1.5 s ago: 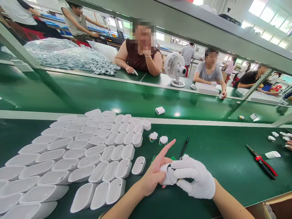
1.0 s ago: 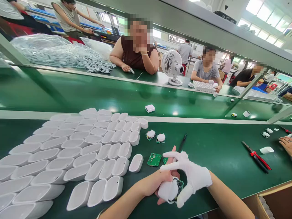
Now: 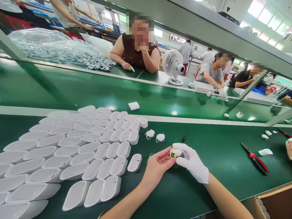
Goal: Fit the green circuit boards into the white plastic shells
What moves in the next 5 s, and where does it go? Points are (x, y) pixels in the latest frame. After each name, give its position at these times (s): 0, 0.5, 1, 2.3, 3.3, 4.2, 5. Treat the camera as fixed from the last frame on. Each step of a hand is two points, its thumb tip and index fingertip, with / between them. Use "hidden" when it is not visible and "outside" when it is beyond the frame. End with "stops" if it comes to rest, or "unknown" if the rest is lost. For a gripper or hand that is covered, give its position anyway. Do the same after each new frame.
white plastic shell: (176, 153) (177, 157) (177, 156) (179, 151) (180, 106) stops
white plastic shell: (135, 162) (135, 162) (135, 162) (135, 162) (156, 156) (169, 156) (166, 159)
green circuit board with white pad: (226, 116) (226, 116) (226, 116) (226, 116) (199, 114) (190, 145) (174, 164)
left hand: (178, 158)/(174, 146) (178, 164)/(175, 148) (177, 164)/(174, 148) (172, 150)/(172, 148) (156, 159)/(162, 153) (164, 161)/(171, 147) (162, 162)/(173, 151)
right hand: (176, 159)/(174, 147) (176, 170)/(174, 156) (180, 172)/(177, 145) (176, 156)/(176, 143) (197, 112)/(199, 112) (191, 152)/(194, 137) (177, 174)/(182, 158)

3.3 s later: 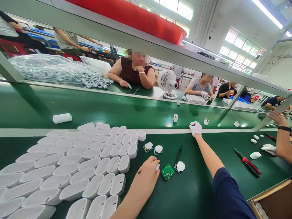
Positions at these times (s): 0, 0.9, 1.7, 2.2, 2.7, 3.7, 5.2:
white plastic shell: (156, 167) (169, 162) (167, 164) (168, 165) (171, 168) (177, 163) (174, 164)
green circuit board with white pad: (193, 124) (186, 149) (174, 164) (174, 164) (176, 166) (177, 162) hidden
left hand: (155, 170)/(161, 164) (164, 169)/(170, 155) (163, 170)/(172, 158) (163, 172)/(172, 159) (170, 178)/(178, 163) (177, 169)/(177, 159) (172, 174)/(172, 160)
right hand: (192, 122)/(193, 122) (188, 157)/(189, 144) (177, 179)/(180, 162) (178, 178)/(180, 161) (181, 181)/(167, 159) (176, 170)/(174, 158) (178, 176)/(174, 161)

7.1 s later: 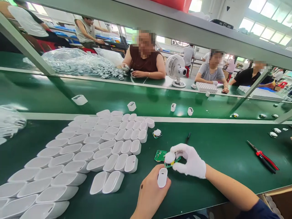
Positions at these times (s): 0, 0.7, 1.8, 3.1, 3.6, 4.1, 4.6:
white plastic shell: (162, 178) (154, 182) (156, 187) (166, 164) (168, 166) (169, 174) (163, 169)
green circuit board with white pad: (170, 159) (156, 182) (159, 187) (166, 165) (168, 167) (169, 174) (163, 170)
black tweezers: (188, 139) (188, 139) (188, 139) (188, 139) (188, 139) (187, 147) (173, 153)
left hand: (164, 178)/(166, 170) (153, 175)/(157, 161) (161, 181)/(164, 164) (166, 167)/(164, 159) (168, 169)/(165, 161) (169, 177)/(164, 170) (162, 172)/(159, 166)
right hand: (173, 168)/(170, 152) (161, 192)/(156, 186) (164, 192)/(152, 175) (169, 170)/(167, 156) (178, 151)/(177, 149) (188, 140)/(191, 142) (177, 150)/(174, 150)

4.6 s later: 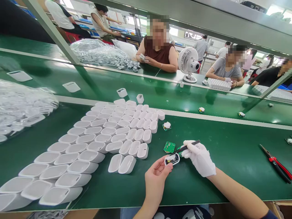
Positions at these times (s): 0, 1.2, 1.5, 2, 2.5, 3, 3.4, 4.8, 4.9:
white plastic shell: (172, 160) (171, 159) (171, 159) (172, 159) (173, 161) (172, 161) (172, 161) (171, 178) (170, 178)
green circuit board with white pad: (172, 161) (171, 159) (172, 160) (172, 159) (173, 160) (172, 161) (173, 161) (177, 181) (176, 180)
black tweezers: (187, 146) (187, 151) (187, 151) (187, 150) (195, 150) (185, 166) (184, 164) (198, 139) (198, 139)
left hand: (171, 162)/(167, 157) (170, 162)/(166, 156) (171, 163)/(167, 156) (172, 162)/(167, 155) (172, 164)/(167, 156) (172, 164)/(167, 158) (172, 163)/(167, 158) (174, 183)/(171, 170) unknown
right hand: (188, 144)/(184, 143) (188, 148)/(184, 148) (187, 148)/(183, 147) (187, 145)/(184, 145) (196, 147)/(193, 146) (192, 175)/(185, 172) (194, 174)/(187, 170) (190, 124)/(193, 126) (170, 115)/(174, 114)

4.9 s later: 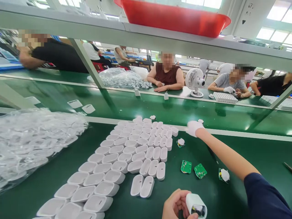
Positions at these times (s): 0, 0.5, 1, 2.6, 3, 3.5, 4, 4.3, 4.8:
white plastic shell: (198, 201) (195, 198) (192, 195) hidden (219, 124) stops
green circuit board with white pad: (200, 204) (196, 200) (193, 196) hidden hidden hidden hidden hidden hidden
green circuit board with white pad: (153, 117) (152, 114) hidden (193, 144) (189, 142) (196, 141) (196, 144) (198, 142) (205, 145)
green circuit board with white pad: (200, 122) (200, 122) (192, 120) (208, 152) stops
pair of white plastic shells: (169, 136) (169, 136) (169, 136) (169, 136) (169, 136) (169, 136) (170, 139) (179, 139) (192, 150)
right hand: (184, 130)/(187, 129) (149, 115)/(150, 114) (188, 121)/(188, 118) unknown

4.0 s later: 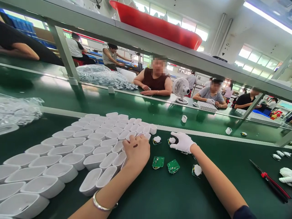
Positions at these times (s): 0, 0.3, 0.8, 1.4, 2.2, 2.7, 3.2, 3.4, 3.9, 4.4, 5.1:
green circuit board with white pad: (172, 141) (175, 140) (181, 140) (193, 144) (174, 169) (173, 170) (173, 169) (173, 165) (172, 169) (172, 168) (172, 166)
pair of white plastic shells: (146, 137) (156, 137) (168, 149) (169, 153) (170, 174) stops
left hand: (147, 141)/(147, 140) (156, 142)/(154, 138) (168, 154)/(169, 147) (169, 161)/(173, 144) (169, 177)/(187, 159) (170, 177)/(185, 159) (166, 177)/(184, 157) (165, 176)/(183, 157) (167, 179)/(183, 161) stops
right hand: (172, 146)/(171, 135) (176, 144)/(174, 139) (180, 146)/(179, 136) (194, 154)/(195, 139) (181, 187)/(178, 173) (177, 186)/(169, 176) (177, 183)/(170, 170) (179, 179)/(173, 169) (179, 188)/(174, 173) (179, 184)/(175, 168) (177, 182)/(171, 167)

